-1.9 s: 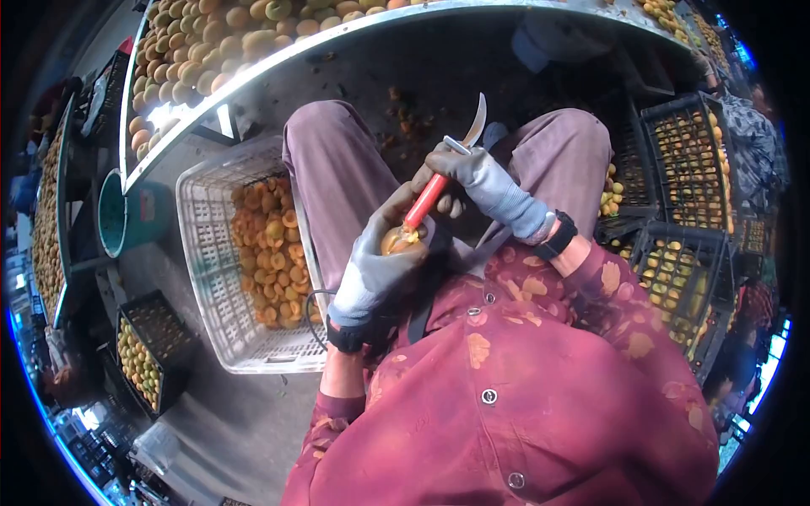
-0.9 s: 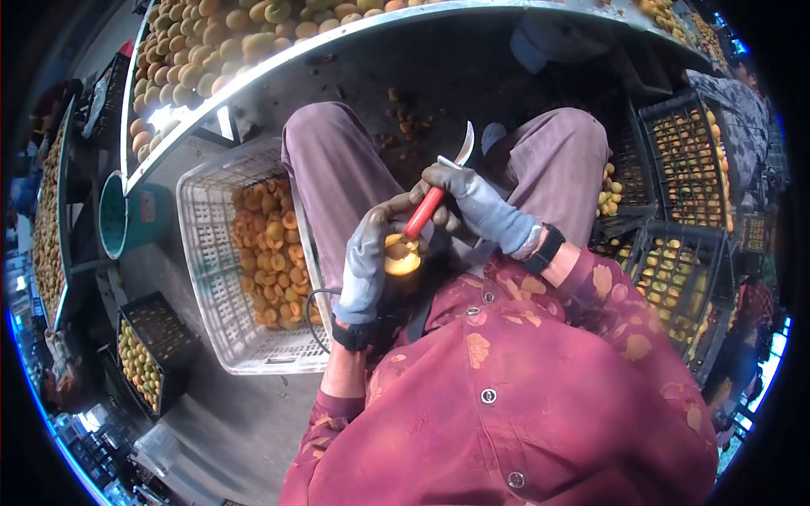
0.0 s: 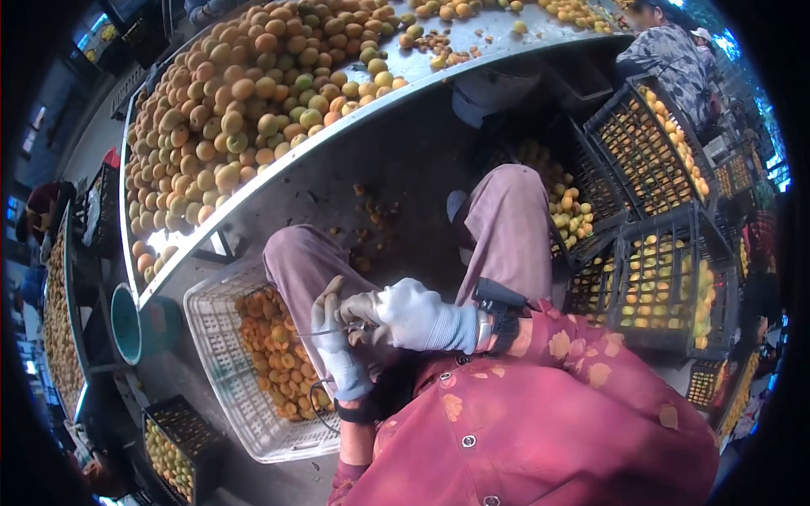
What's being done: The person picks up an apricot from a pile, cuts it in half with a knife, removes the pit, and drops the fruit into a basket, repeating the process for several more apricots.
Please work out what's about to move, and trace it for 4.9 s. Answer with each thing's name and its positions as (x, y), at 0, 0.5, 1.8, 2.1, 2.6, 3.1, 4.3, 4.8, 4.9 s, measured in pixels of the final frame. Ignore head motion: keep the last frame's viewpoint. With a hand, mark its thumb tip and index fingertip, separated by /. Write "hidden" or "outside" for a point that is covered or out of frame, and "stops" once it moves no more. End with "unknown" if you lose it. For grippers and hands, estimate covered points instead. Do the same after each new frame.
red-handled curved knife: (358, 316) (391, 243) (400, 138) (395, 140) (393, 165) (412, 223) (361, 285) (356, 291) (362, 290)
apricot half: (348, 330) (328, 315) hidden hidden hidden hidden hidden hidden hidden
yellow apricot: hidden hidden hidden (232, 120) (247, 130) (298, 226) (352, 302) (353, 304) (358, 306)
left hand: (340, 307)/(342, 281) (303, 290)/(303, 268) (225, 151)/(222, 133) (243, 117)/(221, 113) (259, 135)/(243, 110) (265, 223)/(303, 194) (323, 287)/(355, 284) (324, 289)/(361, 291) (329, 289)/(361, 291)
right hand: (358, 340)/(347, 308) (369, 232)/(361, 247) (377, 128)/(367, 143) (373, 136)/(366, 148) (372, 151)/(363, 172) (397, 220)/(383, 236) (349, 297)/(334, 258) (347, 303)/(332, 263) (348, 301)/(344, 271)

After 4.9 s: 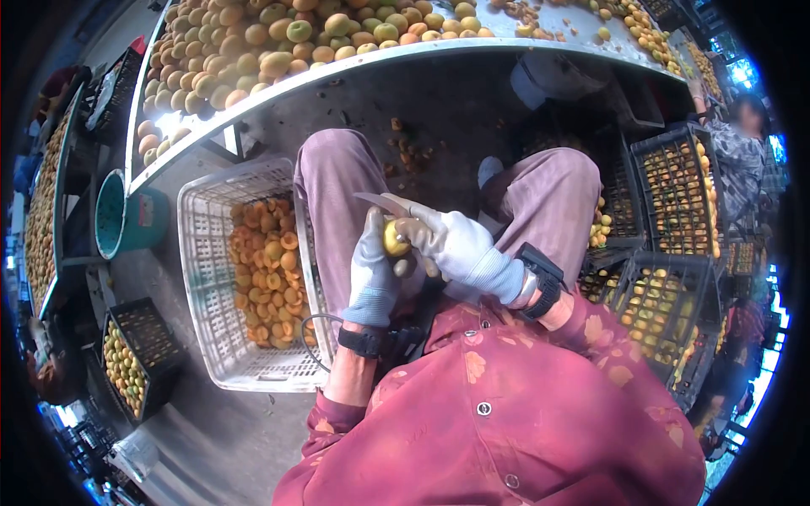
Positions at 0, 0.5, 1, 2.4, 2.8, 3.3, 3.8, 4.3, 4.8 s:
red-handled curved knife: (414, 219) (454, 218) (444, 234) (450, 238) (456, 217) (439, 239) (452, 236) (450, 249) (440, 250)
yellow apricot: (397, 237) (390, 228) (385, 217) (404, 218) (408, 218) (403, 218) (413, 226) (418, 231) (411, 229)
left hand: (371, 209)/(403, 221) (360, 203)/(409, 202) (366, 215)/(394, 187) (422, 227)/(404, 187) (427, 230)/(403, 188) (420, 220)/(401, 196) (425, 233)/(423, 204) (420, 228)/(438, 221) (408, 210)/(429, 220)
right hand: (398, 226)/(394, 193) (450, 198)/(421, 191) (437, 244)/(439, 247) (441, 251)/(448, 244) (454, 230)/(466, 250) (443, 261)/(446, 247) (456, 252)/(465, 241) (450, 262)/(457, 252) (439, 259)/(451, 248)

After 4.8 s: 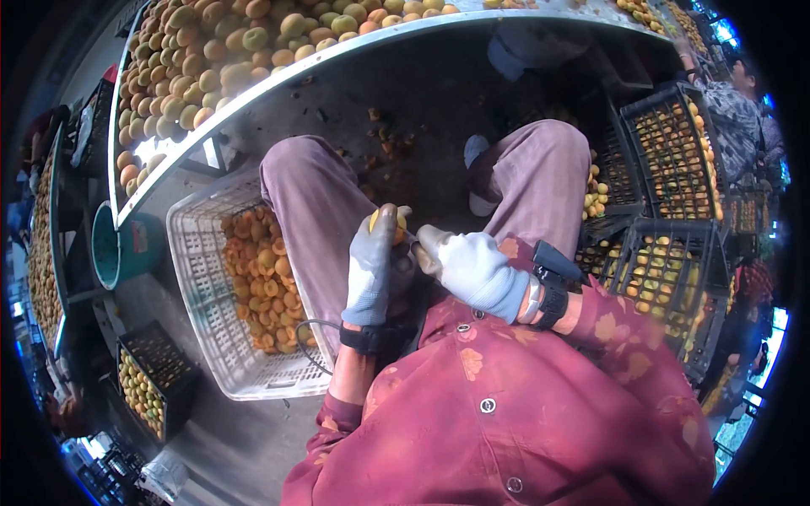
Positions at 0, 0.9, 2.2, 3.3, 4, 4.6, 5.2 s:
red-handled curved knife: (420, 244) (466, 225) (334, 111) (442, 227) (420, 242) (431, 199) (441, 186)
yellow apricot: (387, 226) (361, 232) (341, 249) (350, 256) (368, 253) (389, 257) (374, 262)
left hand: (381, 209)/(406, 214) (366, 235)/(370, 200) (308, 241)/(348, 213) (315, 225)/(366, 225) (332, 213)/(382, 223) (359, 214)/(397, 230) (340, 217)/(386, 225)
right hand: (420, 254)/(432, 241) (440, 249)/(445, 242) (283, 138)/(278, 106) (384, 254)/(369, 233) (391, 255)/(371, 232) (391, 232)/(403, 228) (399, 208)/(385, 224)

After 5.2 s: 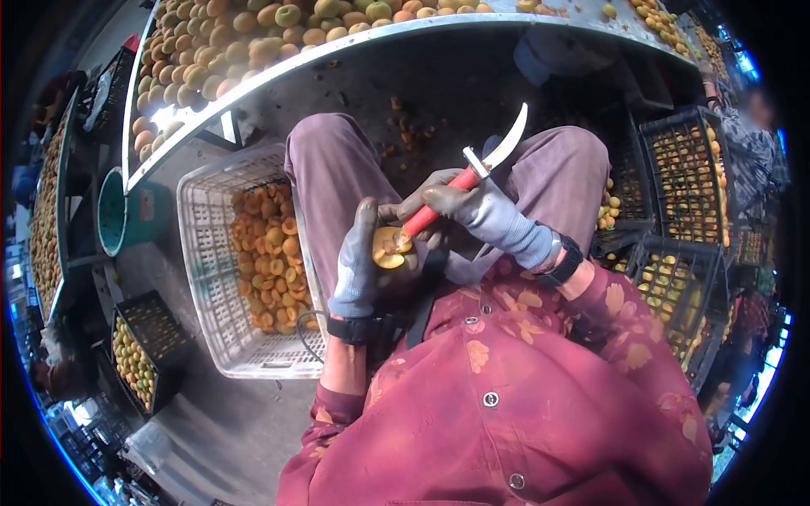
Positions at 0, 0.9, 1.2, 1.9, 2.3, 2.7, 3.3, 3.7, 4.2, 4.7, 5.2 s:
red-handled curved knife: (468, 177) (464, 177) (479, 174) (469, 199) (452, 199) (468, 206) (478, 197) (472, 203) (491, 184) (385, 182) outside
yellow apricot: (391, 247) (393, 249) (406, 237) (395, 212) (394, 211) (391, 210) (381, 208) (375, 204) (383, 206) (290, 215) (237, 222)
left hand: (362, 198)/(406, 211) (374, 204)/(423, 198) (401, 204)/(416, 213) (381, 202)/(392, 180) (392, 214)/(393, 181) (375, 197)/(389, 178) (357, 196)/(382, 174) (350, 192)/(382, 171) (355, 189)/(387, 173) (362, 179)/(386, 187) (242, 217)/(240, 213)
right hand: (425, 194)/(408, 209) (430, 189)/(407, 204) (433, 199)/(421, 202) (427, 213)/(421, 190) (413, 216)/(414, 202) (424, 209)/(416, 195) (434, 189)/(405, 189) (441, 186)/(405, 186) (454, 179)/(430, 182) (382, 199)/(387, 184) outside

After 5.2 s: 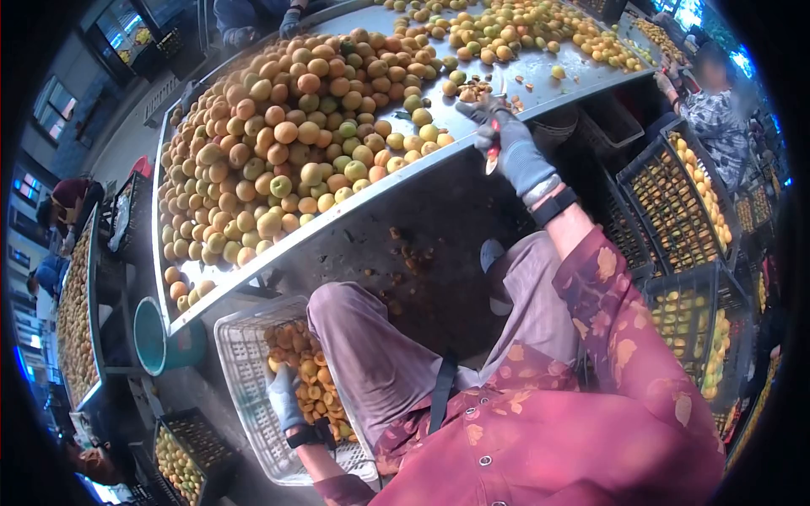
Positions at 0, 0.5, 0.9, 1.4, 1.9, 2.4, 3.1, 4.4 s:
red-handled curved knife: (495, 120) (485, 191) (432, 222) (433, 241) (461, 326) (437, 370) (443, 369) (446, 368)
yellow-green apricot: hidden hidden hidden (324, 208) (375, 313) (383, 349) (399, 353) (411, 352)
left hand: (280, 363)/(277, 358) (276, 285)/(277, 262) (321, 175)/(308, 159) (345, 217)/(325, 182) (343, 312)/(386, 287) (355, 337)/(397, 321) (372, 346)/(411, 326) (404, 354)/(429, 333)
right hand: (485, 100)/(479, 102) (472, 182)/(454, 188) (421, 230)/(412, 236) (432, 246)/(412, 243) (458, 335)/(434, 326) (442, 380)/(431, 360) (441, 378)/(449, 370) (437, 379)/(446, 366)

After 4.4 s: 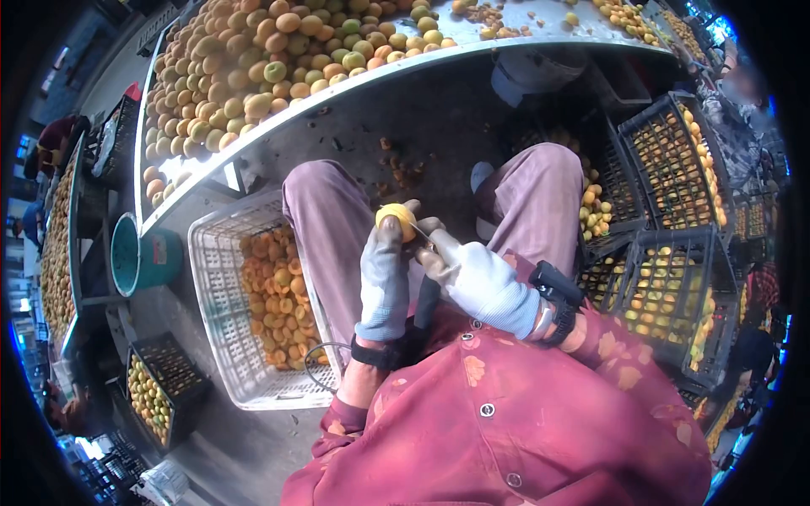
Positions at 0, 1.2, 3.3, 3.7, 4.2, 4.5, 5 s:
red-handled curved knife: (433, 245) (430, 252) (316, 226) (405, 164) (444, 205) (445, 229) (434, 262)
yellow-green apricot: (395, 223) (398, 234) hidden (370, 254) stops
left hand: (386, 218)/(416, 207) (402, 227)/(406, 212) (377, 247)/(370, 223) (343, 235)/(390, 230) (345, 233)/(387, 231) (348, 235)/(384, 233) (351, 229)/(385, 237)
right hand: (422, 255)/(432, 247) (420, 259)/(422, 257) (311, 251)/(315, 162) (365, 159)/(353, 158) (398, 219)/(399, 216) (397, 236)/(393, 224) (391, 272)/(388, 241)

